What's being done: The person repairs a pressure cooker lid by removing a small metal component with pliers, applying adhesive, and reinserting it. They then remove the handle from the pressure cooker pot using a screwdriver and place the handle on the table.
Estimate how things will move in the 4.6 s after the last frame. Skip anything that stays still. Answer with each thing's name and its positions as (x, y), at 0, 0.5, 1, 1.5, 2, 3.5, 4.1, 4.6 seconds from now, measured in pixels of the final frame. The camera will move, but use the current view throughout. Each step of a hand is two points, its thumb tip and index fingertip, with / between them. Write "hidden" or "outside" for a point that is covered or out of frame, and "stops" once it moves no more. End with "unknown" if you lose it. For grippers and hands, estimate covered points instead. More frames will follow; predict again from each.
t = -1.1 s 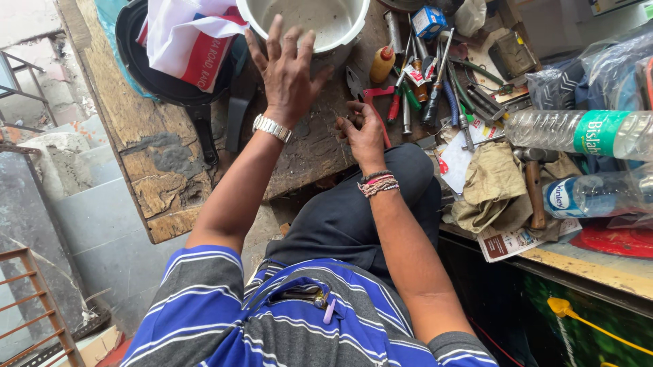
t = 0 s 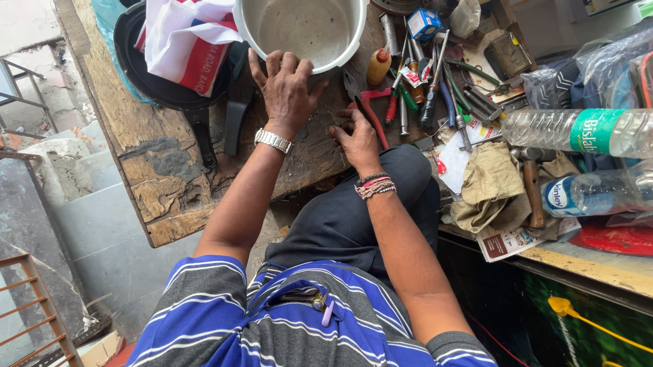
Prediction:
left hand: (324, 84)/(309, 67) (320, 73)/(320, 74) (320, 64)/(321, 66) (322, 100)/(320, 96) (347, 119)/(342, 106) (345, 118)/(334, 106) stops
right hand: (331, 128)/(339, 115) (333, 126)/(339, 113) (333, 126)/(341, 112) (350, 115)/(350, 102) (355, 123)/(353, 98) (350, 128)/(361, 112) (357, 158)/(360, 153) (360, 184)/(366, 168)

